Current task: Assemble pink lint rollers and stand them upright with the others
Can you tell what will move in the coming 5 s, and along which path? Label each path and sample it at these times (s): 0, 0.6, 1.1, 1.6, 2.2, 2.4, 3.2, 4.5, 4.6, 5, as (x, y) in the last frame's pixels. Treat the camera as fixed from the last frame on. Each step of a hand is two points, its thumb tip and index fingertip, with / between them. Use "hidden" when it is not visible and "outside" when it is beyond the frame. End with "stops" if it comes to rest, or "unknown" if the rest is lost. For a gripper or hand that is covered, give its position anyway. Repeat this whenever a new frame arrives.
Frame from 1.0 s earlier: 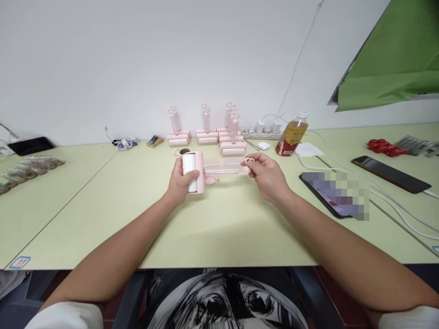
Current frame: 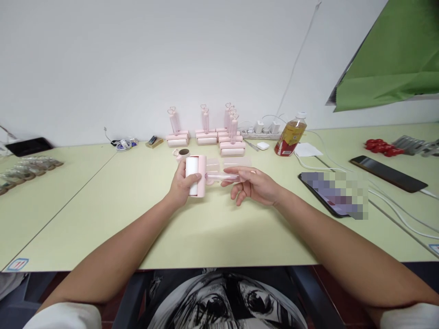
pink lint roller head with white roll: (196, 175) (197, 176) (197, 175) (188, 181) (225, 170) (228, 174) (224, 172) (223, 171) stops
clear handle with pink heart loop: (224, 176) (225, 176) (225, 173) (219, 180) (205, 197) (205, 198) (204, 198) (216, 201) (219, 201) (215, 198)
translucent pink roller cover: (237, 164) (237, 164) (237, 164) (237, 164) (239, 161) (238, 162) (229, 161) (223, 163) stops
left hand: (200, 173)/(195, 160) (202, 173)/(196, 160) (200, 170)/(200, 160) (216, 186)/(218, 174) (218, 191)/(212, 192) (220, 194)/(215, 196) (219, 190)/(212, 194) (224, 194)/(225, 187) (224, 196)/(226, 185) (222, 193)/(221, 186)
right hand: (237, 174)/(225, 171) (236, 166)/(231, 172) (238, 164)/(232, 169) (228, 168)/(226, 182) (240, 174)/(239, 162) (242, 165)/(244, 160) (236, 165)/(230, 160) (224, 182)/(223, 186) (225, 180)/(224, 183) (228, 181)/(237, 152)

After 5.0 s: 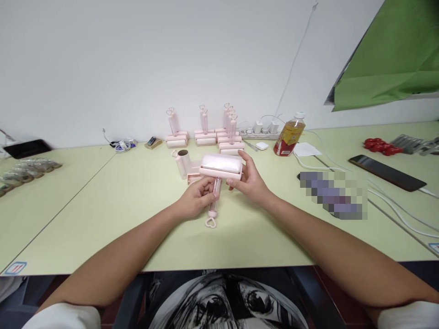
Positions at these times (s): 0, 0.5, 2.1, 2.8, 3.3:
pink lint roller head with white roll: (222, 169) (229, 166) (174, 145) stops
clear handle with pink heart loop: (215, 199) (220, 182) (167, 127) stops
translucent pink roller cover: (222, 162) (231, 160) (174, 151) stops
left hand: (221, 194)/(221, 187) (221, 194)/(224, 172) (171, 130)/(166, 127) (204, 169)/(211, 160) (195, 156)/(191, 150)
right hand: (227, 182)/(236, 153) (236, 163)/(238, 166) (227, 176)/(226, 169) stops

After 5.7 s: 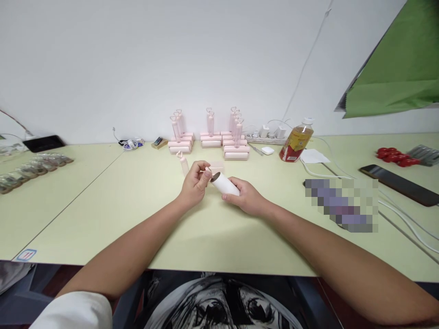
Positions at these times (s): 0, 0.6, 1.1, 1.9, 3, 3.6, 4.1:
white adhesive roll: (225, 185) (227, 186) (226, 182) (234, 180) (236, 175) stops
round pink end cap: (208, 172) (216, 177) (216, 172) hidden (254, 173) (250, 177) hidden
round pink end cap: hidden hidden hidden (212, 184) (215, 176) (216, 174) (218, 172)
left hand: (211, 169)/(209, 168) (219, 177)/(214, 177) (213, 182)/(214, 171) (216, 187)/(213, 190) (216, 172)/(207, 177) (206, 168)/(203, 164) (208, 177)/(211, 168)
right hand: (222, 196)/(222, 188) (222, 196)/(222, 188) (222, 194)/(223, 187) (226, 182)/(230, 182) (236, 172)/(244, 169) (234, 174)/(239, 172) (238, 173)/(242, 169)

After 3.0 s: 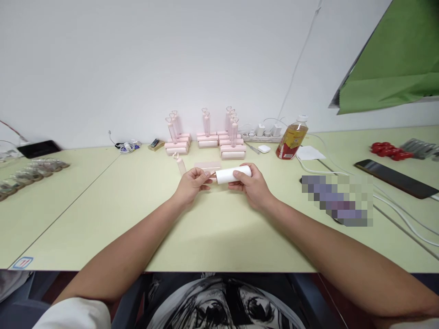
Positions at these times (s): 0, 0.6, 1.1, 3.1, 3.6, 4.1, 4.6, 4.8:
white adhesive roll: (233, 175) (230, 175) (231, 175) (219, 194) (222, 196) (227, 202) stops
pink roller holder frame: (209, 179) (209, 179) hidden (207, 207) (211, 204) (220, 213) stops
left hand: (213, 172)/(205, 178) (203, 168)/(200, 165) (206, 177)/(209, 169) (211, 175)/(214, 176) (219, 177)/(216, 180) (218, 186)/(220, 193) (218, 185)/(213, 193) (221, 194)/(219, 189)
right hand: (233, 171)/(241, 168) (231, 173)/(236, 171) (235, 172)/(239, 169) (222, 183)/(222, 180) (217, 202)/(216, 179) (224, 207)/(211, 183) (226, 210)/(210, 185) (227, 212)/(210, 182)

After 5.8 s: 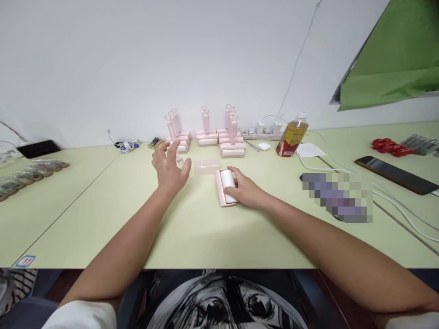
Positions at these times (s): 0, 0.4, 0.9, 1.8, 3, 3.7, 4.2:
white adhesive roll: (228, 186) (231, 185) (230, 183) (227, 178) (230, 185) (239, 175) (240, 177)
pink roller holder frame: (221, 189) (224, 190) (219, 200) hidden (226, 193) (230, 174) (231, 175)
clear handle with pink heart loop: (180, 163) (181, 164) (212, 183) (219, 183) (206, 175) (205, 169) (206, 170)
left hand: (188, 160)/(179, 144) (187, 164)/(185, 157) (218, 172)/(211, 174) (227, 196)/(232, 171) (204, 168)/(198, 157) (201, 162)/(194, 157) (204, 164)/(195, 157)
right hand: (225, 189)/(227, 168) (227, 188)/(229, 171) (217, 200)/(206, 189) (219, 194)/(231, 198) (227, 183)/(232, 169) (235, 182)/(232, 168) (234, 183)/(232, 168)

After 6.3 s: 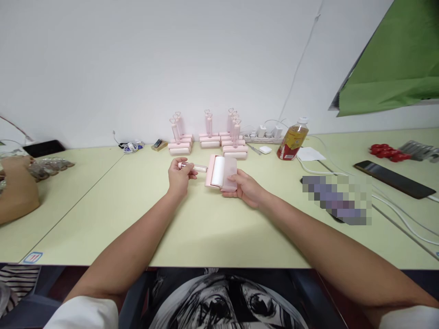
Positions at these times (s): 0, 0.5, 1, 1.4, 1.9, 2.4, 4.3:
white adhesive roll: (218, 171) (222, 175) (224, 171) (223, 169) (224, 173) (181, 155) (178, 152)
pink roller holder frame: (211, 171) (214, 173) (216, 170) (215, 169) (216, 171) (181, 152) (177, 149)
clear handle with pink heart loop: (195, 168) (198, 169) (199, 168) (199, 167) (199, 165) (173, 135) (173, 133)
translucent pink roller cover: (230, 174) (229, 175) (232, 171) (233, 170) (227, 174) (181, 159) (178, 155)
assembled pink lint roller: (210, 138) (210, 138) (210, 138) (210, 138) (210, 138) (210, 138) (209, 149)
left hand: (193, 164)/(186, 160) (197, 165)/(189, 161) (200, 165)/(191, 162) (198, 163)/(188, 161) (200, 162)/(191, 153) (173, 141)/(177, 131) (213, 130)/(213, 131)
right hand: (226, 177)/(226, 171) (223, 179)/(224, 171) (229, 173)/(231, 165) (230, 171)/(231, 161) (224, 175)/(224, 163) (219, 181)/(220, 171) (220, 177)/(228, 161)

